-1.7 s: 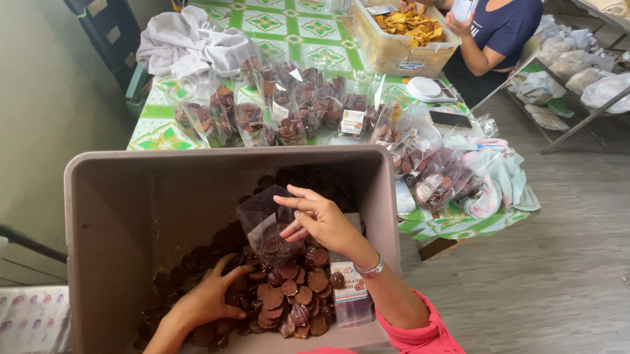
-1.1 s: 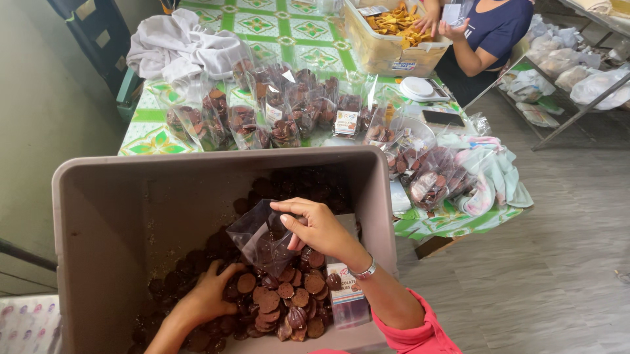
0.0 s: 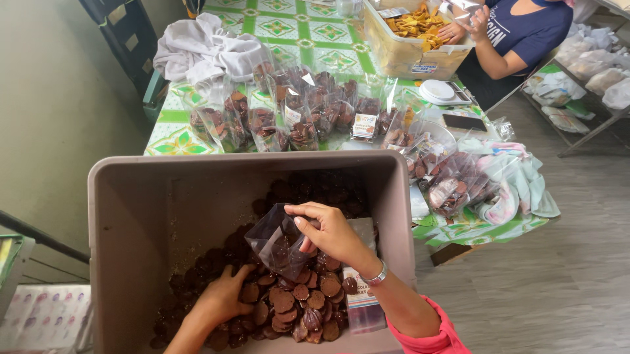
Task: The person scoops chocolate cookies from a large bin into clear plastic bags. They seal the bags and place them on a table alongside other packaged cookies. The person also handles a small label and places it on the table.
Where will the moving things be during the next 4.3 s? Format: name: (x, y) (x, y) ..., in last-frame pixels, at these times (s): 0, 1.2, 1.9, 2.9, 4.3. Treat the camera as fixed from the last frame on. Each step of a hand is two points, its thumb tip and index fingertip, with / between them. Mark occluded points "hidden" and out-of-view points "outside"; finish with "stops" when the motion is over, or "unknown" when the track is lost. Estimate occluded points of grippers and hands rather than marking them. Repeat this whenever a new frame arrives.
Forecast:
clear plastic cookie bag: (279, 243) (285, 251) (281, 229) (284, 229) (287, 232)
left hand: (248, 314)/(251, 267) (295, 217)/(286, 199) (252, 200)/(243, 196) (263, 307)/(265, 270) (266, 205)/(268, 197)
right hand: (297, 221)/(286, 209) (294, 237)/(282, 209) (299, 228)/(291, 197) stops

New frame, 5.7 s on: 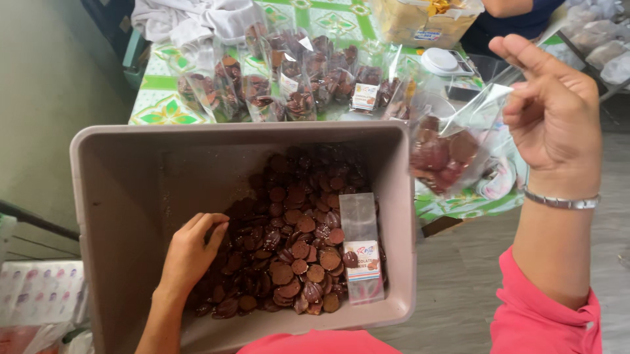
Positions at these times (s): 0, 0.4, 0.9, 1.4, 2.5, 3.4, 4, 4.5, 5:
clear plastic cookie bag: (455, 143) (428, 133) (421, 141) (429, 91) (205, 100) (238, 97) stops
stack of empty labeled bags: (361, 250) (361, 250) (361, 250) (361, 250) (361, 250) (361, 250) (360, 249) (306, 219) (175, 216)
left hand: (226, 226)/(225, 217) (228, 229)/(227, 221) (231, 231)/(230, 224) (222, 190)/(224, 182) (209, 86)/(202, 83) (222, 56)/(224, 33) (172, 251)/(169, 240) (294, 234)/(294, 207) (173, 221)/(158, 191)
right hand: (517, 88)/(505, 49) (462, 112)/(462, 92) (423, 138)/(416, 140) (460, 57)/(453, 53) (303, 136)/(300, 126) (320, 174)/(315, 167) (354, 212)/(355, 201) (353, 193)/(346, 179) (345, 190)/(337, 174)

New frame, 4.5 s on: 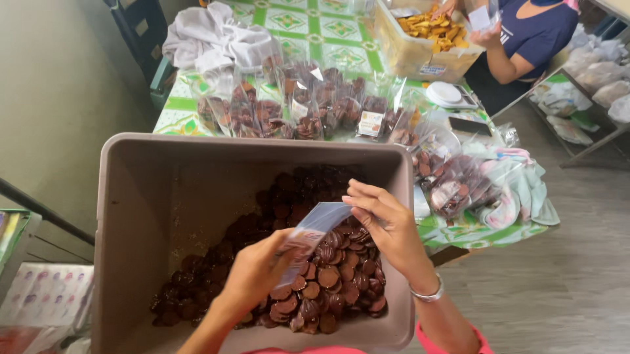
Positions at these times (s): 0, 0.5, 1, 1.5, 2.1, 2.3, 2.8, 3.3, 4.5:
stack of empty labeled bags: (305, 241) (178, 233) (186, 231) stops
clear plastic cookie bag: hidden (306, 205) (268, 205) (277, 212) (286, 211) (308, 216) (320, 205) (297, 213) (270, 244)
left hand: (293, 256)/(295, 229) (175, 238)/(164, 207) (300, 227)/(289, 222) (296, 243)/(291, 239) (291, 254)/(289, 251) (303, 264)/(295, 248) (293, 246)/(292, 234) (271, 224)/(267, 225) (291, 256)/(298, 220)
right hand: (354, 217)/(347, 203) (347, 215)/(340, 198) (302, 242)/(290, 208) (300, 249)/(294, 218) (302, 248)/(299, 233) (303, 247)/(305, 239) (305, 251)/(298, 246) (319, 238)/(300, 231) (271, 303)/(254, 300)

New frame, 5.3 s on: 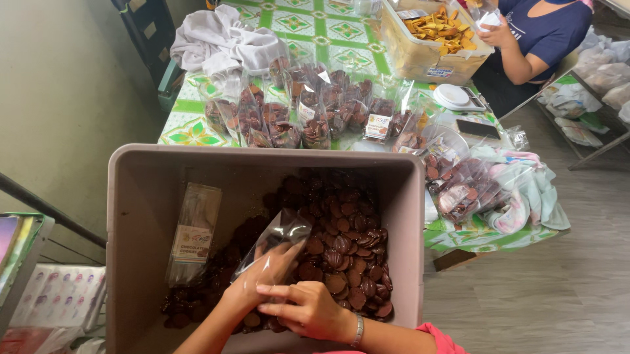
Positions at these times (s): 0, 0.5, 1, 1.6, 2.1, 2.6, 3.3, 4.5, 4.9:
clear plastic cookie bag: (273, 252) (289, 263) (266, 283) (261, 285) (266, 282) (261, 280) (294, 246) (352, 221) (351, 220)
left hand: (292, 268)/(301, 243) (304, 285)/(321, 263) (312, 289)/(316, 272) (315, 292)/(315, 281) (314, 281)/(312, 279) (312, 291)/(317, 278) (277, 250)/(280, 244) (289, 340)/(317, 263) (284, 321)/(307, 266)
right hand: (275, 317)/(263, 309) (348, 224)/(328, 202) (311, 259)/(303, 218) (305, 333)/(290, 252) (294, 300)/(289, 252) (309, 257)/(300, 225) (341, 225)/(321, 217) (393, 233)/(364, 227) (392, 233)/(363, 226)

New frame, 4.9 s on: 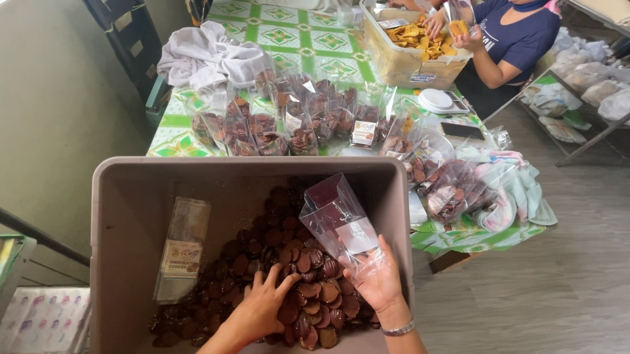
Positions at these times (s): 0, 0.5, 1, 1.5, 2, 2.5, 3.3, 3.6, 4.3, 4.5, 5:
clear plastic cookie bag: (342, 226) (345, 225) (325, 229) (329, 231) (327, 233) (323, 237) (331, 239) (332, 241) (330, 247) (328, 249) (322, 261)
handful of chocolate cookies: hidden hidden hidden hidden (278, 291) (258, 238) (302, 220) (303, 221) (308, 221) (325, 244) hidden
left hand: (278, 334)/(299, 276) (283, 337)/(299, 276) (283, 345)/(301, 280) (276, 326)/(296, 283) (278, 312)/(291, 281) (276, 256)/(279, 220) (302, 241)/(325, 205) (302, 246)/(329, 210) (303, 247)/(324, 202) (308, 251)/(321, 206) (327, 244)/(349, 209)
right hand: (383, 237)/(353, 231) (383, 237)/(355, 231) (364, 237)/(336, 234) (367, 237)/(336, 235) (367, 238)/(336, 235) (366, 239)/(335, 237) (367, 240)/(335, 237) (366, 240)/(336, 237) (365, 240)/(328, 245) (363, 241)/(327, 246) (351, 248)/(313, 257)

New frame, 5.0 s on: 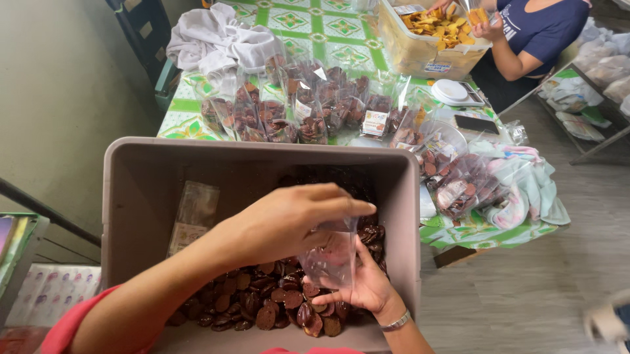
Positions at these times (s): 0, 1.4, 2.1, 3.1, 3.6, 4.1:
clear plastic cookie bag: (330, 251) (348, 235) (336, 228) (357, 228) (373, 227) (347, 224)
left hand: (337, 233)/(360, 197) (276, 292)/(289, 268) (309, 212)/(322, 183) (293, 188)/(288, 174) (303, 273)/(307, 228) (291, 228)/(301, 206)
right hand: (358, 239)/(319, 246) (375, 232)/(344, 229) (374, 228)/(345, 224) (377, 231)/(345, 228) (381, 232)/(349, 234) (380, 227)/(351, 228)

